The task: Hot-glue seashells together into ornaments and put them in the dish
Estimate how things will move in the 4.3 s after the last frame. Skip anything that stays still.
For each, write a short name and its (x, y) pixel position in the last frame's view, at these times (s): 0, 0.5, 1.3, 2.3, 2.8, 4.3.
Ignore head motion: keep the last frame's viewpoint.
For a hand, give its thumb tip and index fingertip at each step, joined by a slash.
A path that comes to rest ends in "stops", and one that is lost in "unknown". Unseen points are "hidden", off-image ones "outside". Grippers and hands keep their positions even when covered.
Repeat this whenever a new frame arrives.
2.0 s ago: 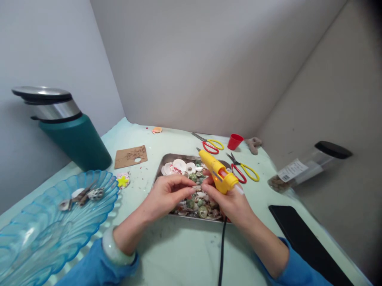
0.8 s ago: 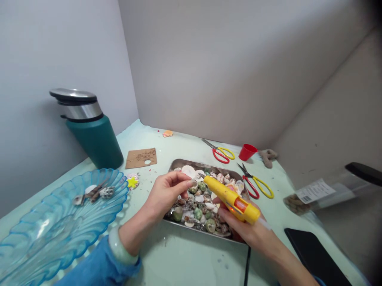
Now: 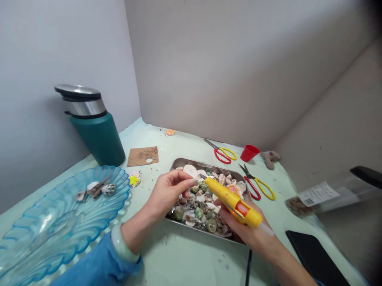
yellow hot glue gun: (232, 200) (233, 201) (227, 203) (227, 205) stops
left hand: (198, 180)/(192, 183) (196, 181)/(192, 183) (188, 181)/(193, 182) (195, 179)/(192, 182) stops
right hand: (223, 209)/(216, 207) (222, 209)/(216, 206) (219, 212)/(217, 214) (221, 213)/(225, 220) (222, 216)/(222, 217) (222, 214)/(225, 220)

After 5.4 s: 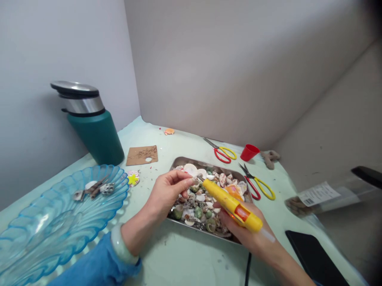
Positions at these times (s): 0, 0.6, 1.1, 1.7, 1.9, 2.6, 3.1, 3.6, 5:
yellow hot glue gun: (230, 204) (231, 203) (230, 204) (229, 206) (228, 207) (228, 207) (228, 207) (228, 205) (219, 219)
right hand: (223, 211)/(216, 210) (223, 210)/(216, 209) (223, 211)/(216, 211) (221, 214)/(227, 224) (221, 214)/(219, 218) (219, 213)/(221, 221) (221, 213)/(228, 224) (221, 212)/(227, 223) (218, 223)/(215, 208)

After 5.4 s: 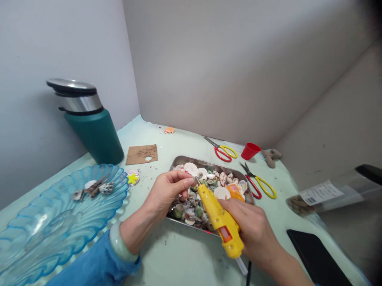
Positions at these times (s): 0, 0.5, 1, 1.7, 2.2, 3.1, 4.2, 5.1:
yellow hot glue gun: (219, 218) (217, 221) (218, 220) (219, 219) (220, 215) (221, 214) (220, 216) (228, 207)
right hand: (219, 221)/(216, 206) (217, 222)/(215, 206) (218, 221)/(216, 206) (221, 220)/(218, 208) (220, 218)/(218, 206) (222, 219)/(219, 207) (221, 218)/(218, 206) (224, 213)/(227, 222)

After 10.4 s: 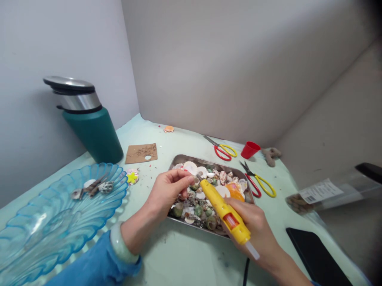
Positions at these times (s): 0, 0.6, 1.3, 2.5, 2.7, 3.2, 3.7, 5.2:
right hand: (222, 214)/(220, 214) (221, 216)/(217, 208) (220, 218)/(218, 207) (221, 216)/(217, 205) (224, 215)/(219, 205) (224, 215)/(218, 205) (224, 214)/(221, 209) (222, 219)/(218, 209)

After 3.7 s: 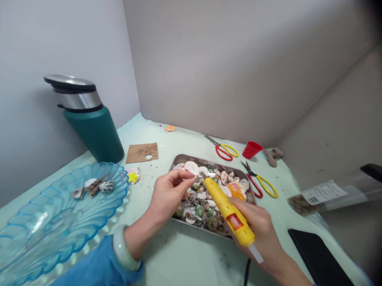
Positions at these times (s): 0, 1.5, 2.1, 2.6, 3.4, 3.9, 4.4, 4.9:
yellow hot glue gun: (228, 211) (224, 216) (224, 215) (224, 215) (222, 213) (213, 214) (190, 229) (190, 229)
small slender seashell: (198, 177) (194, 173) (194, 173) (194, 173) (194, 173) (188, 172) (184, 171) (176, 167)
left hand: (197, 179)/(194, 179) (193, 172)/(190, 177) (192, 172)/(190, 176) (194, 173)/(190, 176) (194, 173)/(190, 177) (188, 171)/(186, 173) (183, 169)/(182, 172) (175, 166)/(174, 168)
right hand: (226, 214)/(223, 209) (223, 220)/(220, 209) (224, 218)/(220, 209) (223, 218)/(219, 208) (223, 218)/(218, 208) (226, 222)/(224, 209) (198, 178)/(197, 179) (197, 181)/(198, 183)

